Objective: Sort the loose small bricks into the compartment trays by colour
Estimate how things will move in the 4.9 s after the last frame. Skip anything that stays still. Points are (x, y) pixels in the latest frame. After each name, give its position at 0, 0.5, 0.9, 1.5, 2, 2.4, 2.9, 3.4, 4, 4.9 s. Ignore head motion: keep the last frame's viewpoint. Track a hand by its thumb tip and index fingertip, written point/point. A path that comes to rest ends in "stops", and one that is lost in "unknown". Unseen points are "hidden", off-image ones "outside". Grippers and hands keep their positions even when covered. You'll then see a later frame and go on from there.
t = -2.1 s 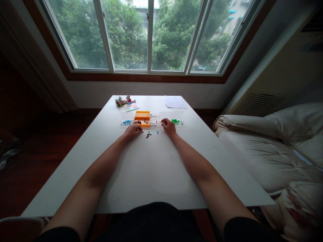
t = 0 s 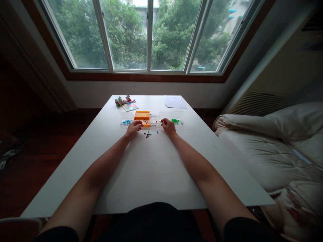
left hand: (142, 125)/(143, 123) (142, 127)/(144, 125) (146, 132)/(148, 130) (146, 133)/(148, 131) (142, 128)/(144, 128) (139, 127)/(141, 126) (138, 129)/(139, 129) (139, 128)/(140, 127) (125, 121)/(126, 119) (150, 135)/(151, 135)
right hand: (163, 124)/(161, 122) (163, 123)/(161, 122) (157, 130)/(159, 131) (155, 130)/(155, 130) (155, 130)/(153, 130) (155, 129)/(153, 130) (155, 129)/(153, 130) (155, 129)/(153, 130) (155, 129)/(153, 130) (157, 126)/(156, 126)

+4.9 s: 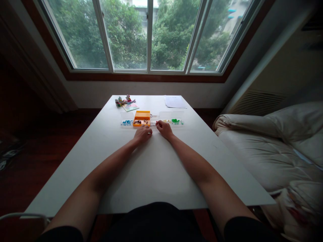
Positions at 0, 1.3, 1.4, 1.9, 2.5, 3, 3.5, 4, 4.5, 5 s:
teal small brick: (151, 134) (151, 134) (151, 134) (151, 134) (150, 134) (150, 134) (151, 134) (139, 127) (128, 121) hidden
green small brick: (149, 132) (149, 132) (149, 132) hidden hidden hidden hidden (150, 133) (162, 126) (174, 119)
left hand: (151, 135)/(152, 135) (129, 122)/(130, 120) (133, 122)/(135, 121) (149, 135)/(151, 134) (150, 136)/(151, 136) (150, 135)/(150, 135) (151, 135)/(151, 136) (136, 122)/(136, 122) (127, 120)/(127, 118) (144, 131)/(145, 131)
right hand: (158, 126)/(156, 126) (158, 127)/(156, 127) (158, 127)/(156, 127) (157, 126)/(156, 126) (157, 127)/(156, 127) (157, 127)/(156, 127) (157, 127)/(156, 127) (152, 132)/(150, 131) (154, 130)/(152, 129) (175, 118)/(176, 116)

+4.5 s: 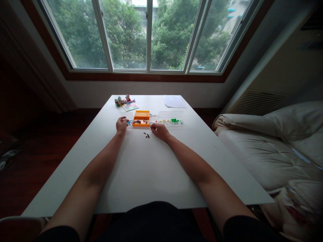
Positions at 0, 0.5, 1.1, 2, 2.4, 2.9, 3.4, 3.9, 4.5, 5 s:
dark red small brick: (149, 137) (149, 137) (149, 137) (149, 137) (149, 137) (149, 137) (149, 137) (149, 137) (149, 136) (147, 129)
green small brick: (162, 125) (173, 119) hidden hidden hidden hidden hidden hidden hidden hidden
left hand: (126, 119)/(127, 118) (143, 131)/(144, 131) (147, 136)/(148, 135) (140, 125)/(142, 120) (145, 131)/(146, 129) (147, 134)/(148, 134) (141, 126)/(142, 125) (141, 125)/(143, 120) (148, 136)/(150, 135) (146, 130)/(147, 129)
right hand: (153, 129)/(152, 129) (175, 118)/(175, 116) (170, 119)/(169, 118) (163, 122)/(161, 122) stops

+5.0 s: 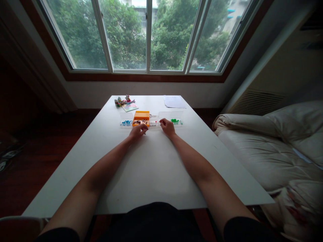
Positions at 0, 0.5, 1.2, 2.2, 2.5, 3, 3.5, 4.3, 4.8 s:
left hand: (146, 130)/(147, 130) (141, 125)/(142, 123) (142, 131)/(145, 130) (143, 126)/(143, 126) (142, 125)/(143, 124) (139, 124)/(141, 121) (133, 125)/(132, 123) (135, 125)/(135, 125) (135, 125)/(135, 125)
right hand: (162, 124)/(160, 123) (162, 124)/(160, 123) (162, 124)/(160, 123) (162, 124)/(160, 123) (162, 124)/(159, 123) (162, 124)/(159, 123) (166, 123)/(165, 121) (169, 123)/(169, 122) (168, 123)/(168, 122)

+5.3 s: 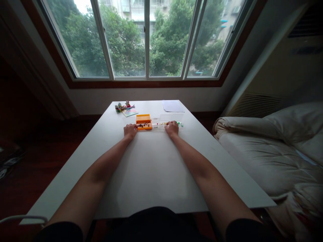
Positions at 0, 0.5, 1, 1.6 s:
left hand: (137, 128)/(137, 128) (140, 126)/(140, 126) (140, 126)/(140, 125) (147, 140)/(147, 133)
right hand: (167, 126)/(167, 124) (170, 126)/(169, 124) (171, 126)/(170, 124) (151, 141)/(151, 133)

